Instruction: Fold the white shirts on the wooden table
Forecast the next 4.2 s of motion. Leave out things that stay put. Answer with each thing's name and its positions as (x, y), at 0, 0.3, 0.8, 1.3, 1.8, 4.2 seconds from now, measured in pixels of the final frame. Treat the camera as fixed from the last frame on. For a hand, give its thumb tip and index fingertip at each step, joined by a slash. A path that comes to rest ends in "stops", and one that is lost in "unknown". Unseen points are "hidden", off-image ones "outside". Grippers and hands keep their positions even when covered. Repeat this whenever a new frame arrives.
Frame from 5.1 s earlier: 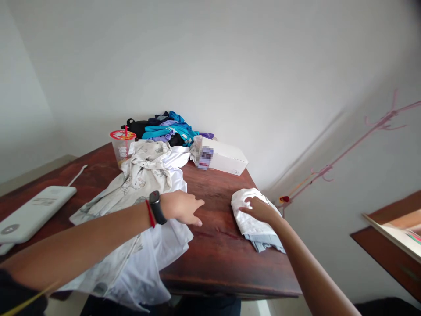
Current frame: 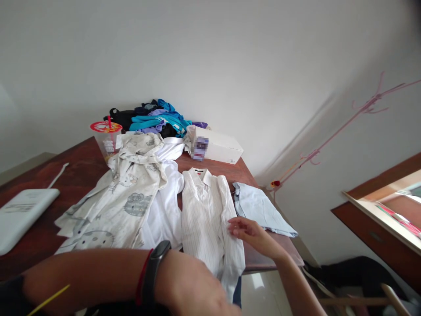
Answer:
white pinstriped button-up shirt: (209, 224) (211, 232) (212, 232) (211, 230) (208, 232) (205, 235)
left hand: outside (207, 252)/(212, 235) (185, 233)/(185, 231) (190, 213)/(179, 206) (187, 209)/(183, 204) (124, 165)/(120, 162)
right hand: (233, 231)/(227, 224) (219, 219)/(222, 205) (250, 208)/(248, 203) (250, 213)/(251, 212) (250, 209)/(251, 208) (299, 222)/(294, 225)

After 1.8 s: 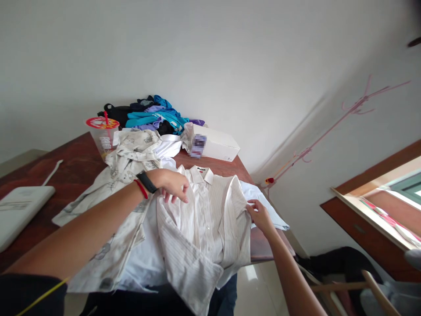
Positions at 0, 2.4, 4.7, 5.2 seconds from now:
white pinstriped button-up shirt: (207, 226) (204, 229) (212, 242) (239, 234)
left hand: (187, 205)/(182, 200) (123, 162)/(119, 159) (234, 247)/(239, 238) (260, 287)/(265, 252)
right hand: (247, 204)/(247, 203) (292, 216)/(287, 218) (224, 198)/(222, 178) (260, 181)/(267, 159)

